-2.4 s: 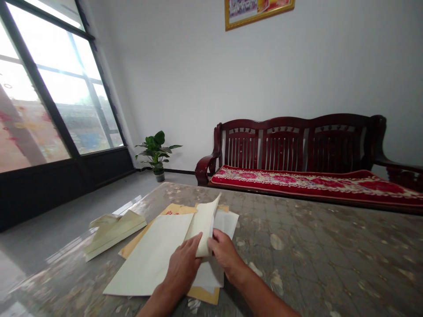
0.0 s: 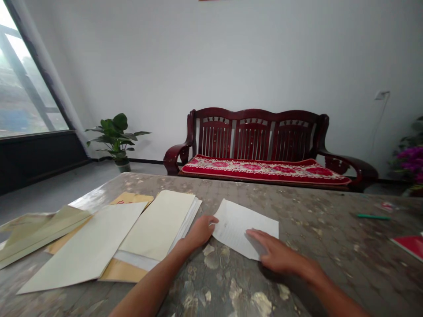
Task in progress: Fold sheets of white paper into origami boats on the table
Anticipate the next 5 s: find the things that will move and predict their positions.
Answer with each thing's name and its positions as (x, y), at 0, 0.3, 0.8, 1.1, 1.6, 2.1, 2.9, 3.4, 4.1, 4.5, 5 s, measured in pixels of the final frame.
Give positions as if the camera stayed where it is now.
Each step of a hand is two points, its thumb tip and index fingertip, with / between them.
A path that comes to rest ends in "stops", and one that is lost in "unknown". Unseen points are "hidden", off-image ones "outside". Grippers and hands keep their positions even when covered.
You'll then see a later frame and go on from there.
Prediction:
left hand: (210, 227)/(217, 222) (206, 233)/(215, 225) (212, 238)/(218, 223) (218, 234)/(224, 230) (217, 241)/(222, 239) (216, 231)/(210, 243) (213, 224)/(211, 227) (213, 224)/(211, 226) (212, 223)/(210, 224) (211, 221)/(216, 209) (232, 226)/(228, 220)
right hand: (267, 262)/(246, 233) (283, 263)/(260, 238) (271, 243)/(261, 240) (271, 239)/(266, 244) (276, 238)/(273, 237) (276, 228)/(275, 233) (272, 225)/(271, 228) (269, 219)/(268, 222) (267, 219)/(269, 221) stops

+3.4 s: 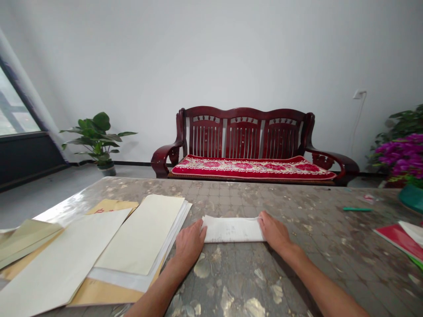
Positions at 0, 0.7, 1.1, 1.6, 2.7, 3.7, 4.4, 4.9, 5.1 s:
white lined paper sheet: (233, 230) (232, 230) (232, 230) (235, 229) (234, 228) (235, 228) (240, 253) stops
left hand: (203, 228)/(202, 230) (202, 227)/(201, 228) (201, 225)/(207, 212) (224, 229)/(220, 223) (230, 236)/(232, 221) (213, 229)/(209, 207) (225, 234)/(227, 240) (220, 238)/(219, 241) (217, 239)/(221, 241)
right hand: (261, 218)/(260, 221) (259, 219)/(261, 221) (260, 219)/(261, 220) (261, 218)/(264, 221) (231, 238)/(236, 221) (259, 227)/(257, 206) (268, 265)/(256, 250) (254, 249)/(245, 235) (255, 247)/(248, 247)

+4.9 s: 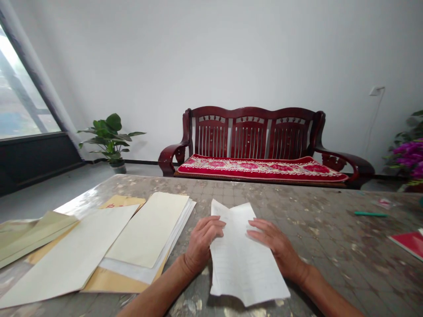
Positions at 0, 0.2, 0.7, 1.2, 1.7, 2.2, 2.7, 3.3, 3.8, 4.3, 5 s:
white lined paper sheet: (242, 252) (241, 253) (239, 247) (238, 219) (236, 221) (235, 226) (234, 227) (236, 226) (238, 226) (237, 221) (238, 226)
left hand: (222, 237)/(221, 240) (219, 238)/(224, 240) (214, 241)/(224, 243) (218, 231)/(219, 239) (215, 233)/(212, 237) (214, 238)/(210, 240) (213, 235)/(210, 239) (216, 235)/(228, 228) (231, 230)/(234, 225) (238, 239)/(239, 220) (236, 237)/(232, 218)
right hand: (257, 250)/(248, 236) (258, 248)/(250, 247) (258, 251)/(248, 244) (256, 229)/(254, 234) (254, 224)/(256, 232) (258, 229)/(258, 233) (258, 229)/(257, 231) (259, 229)/(258, 231) (260, 230)/(260, 232) (242, 227)/(236, 212) (245, 237)/(246, 220)

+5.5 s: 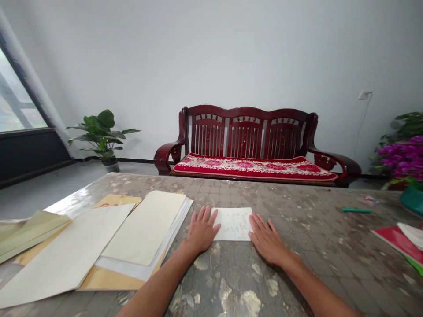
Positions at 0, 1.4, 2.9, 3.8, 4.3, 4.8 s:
white lined paper sheet: (233, 224) (242, 223) (241, 218) (239, 217) (236, 215) (233, 217)
left hand: (217, 224)/(216, 211) (212, 229)/(218, 228) (241, 230)/(247, 227) (226, 224)/(233, 216) (232, 233)/(235, 231) (231, 235)/(229, 240)
right hand: (252, 233)/(250, 218) (250, 242)/(240, 243) (260, 224)/(257, 204) (252, 239)/(245, 225) (253, 232)/(242, 232) (243, 227)/(246, 237)

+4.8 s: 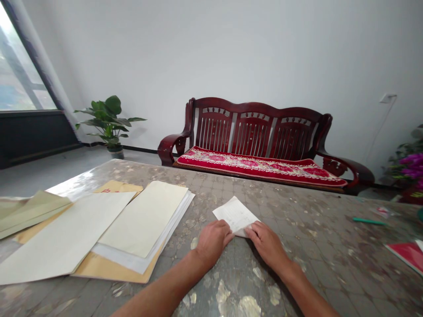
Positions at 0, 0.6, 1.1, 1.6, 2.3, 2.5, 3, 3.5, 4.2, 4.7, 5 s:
white lined paper sheet: (235, 216) (235, 216) (233, 215) (234, 215) (232, 215) (231, 215) (226, 225) (228, 221) (224, 221) (229, 224) (229, 222)
left hand: (232, 235)/(230, 239) (229, 228)/(227, 233) (228, 229)/(227, 231) (232, 231)/(234, 231) (235, 251)/(236, 238) (235, 252)/(236, 239) (241, 254)/(242, 246) (217, 247)/(228, 242) (226, 242)/(225, 246) (220, 241)/(220, 245) (219, 242)/(223, 242)
right hand: (246, 228)/(248, 238) (246, 224)/(250, 231) (245, 223)/(248, 227) (244, 224)/(248, 224) (242, 226)/(243, 225) (244, 226)/(246, 225) (248, 232)/(243, 236) (246, 237)/(241, 242) (242, 245)/(237, 240) (245, 235)/(239, 210) (240, 239)/(237, 229)

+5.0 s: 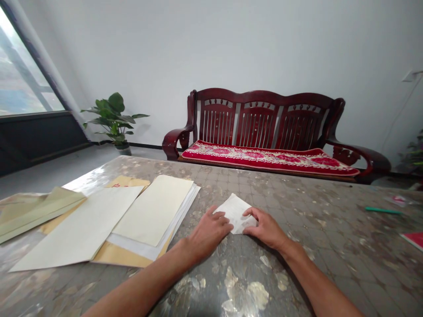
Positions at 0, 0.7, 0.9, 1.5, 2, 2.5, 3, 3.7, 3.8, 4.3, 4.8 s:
left hand: (226, 231)/(230, 232) (223, 237)/(235, 237) (225, 238)/(235, 239) unknown
right hand: (247, 229)/(244, 219) (245, 224)/(245, 224) (245, 223)/(245, 223) (244, 222)/(246, 224) (244, 222)/(246, 224) (244, 222)/(246, 224) (244, 221)/(246, 222) (243, 218)/(245, 216) (243, 218)/(246, 215) (257, 213)/(255, 216) (252, 232)/(241, 233)

